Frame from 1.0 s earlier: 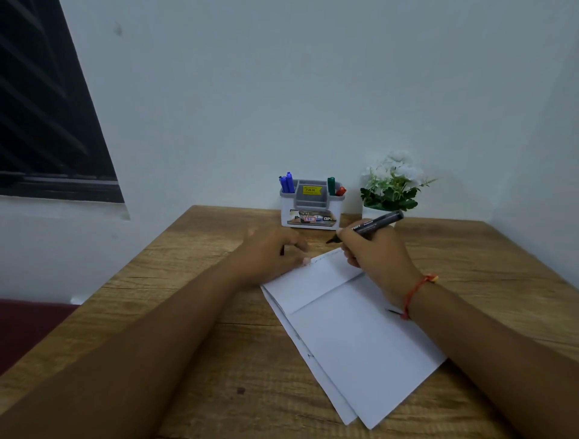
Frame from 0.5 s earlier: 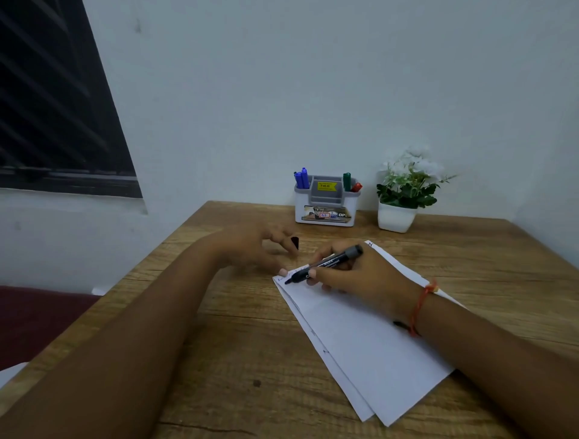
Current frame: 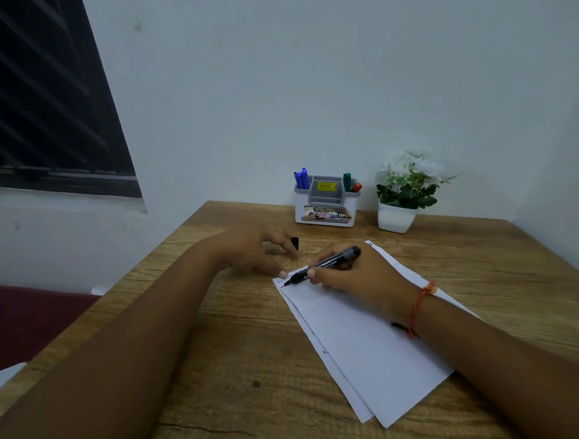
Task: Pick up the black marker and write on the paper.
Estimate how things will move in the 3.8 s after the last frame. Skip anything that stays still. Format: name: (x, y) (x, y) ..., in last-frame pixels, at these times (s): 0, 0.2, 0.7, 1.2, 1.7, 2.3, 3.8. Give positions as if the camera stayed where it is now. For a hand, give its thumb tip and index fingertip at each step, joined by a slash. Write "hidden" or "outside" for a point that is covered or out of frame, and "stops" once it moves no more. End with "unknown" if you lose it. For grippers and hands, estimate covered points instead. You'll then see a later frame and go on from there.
black marker: (324, 265) (324, 266) (327, 264) (354, 231) (347, 234) (342, 238) (303, 140)
black marker cap: (295, 243) (295, 243) (295, 243) (295, 243) (301, 236) (307, 239) (290, 123)
left hand: (289, 275)/(301, 255) (288, 275)/(301, 254) (288, 276)/(301, 254) (297, 255)/(289, 229) (304, 244)/(305, 237) (309, 247)/(313, 238) (292, 128)/(291, 114)
right hand: (311, 269)/(308, 272) (312, 272)/(309, 271) (315, 268)/(313, 271) (342, 226)/(342, 226) (342, 226)/(339, 230) (339, 233)/(335, 236) (354, 230)/(359, 226)

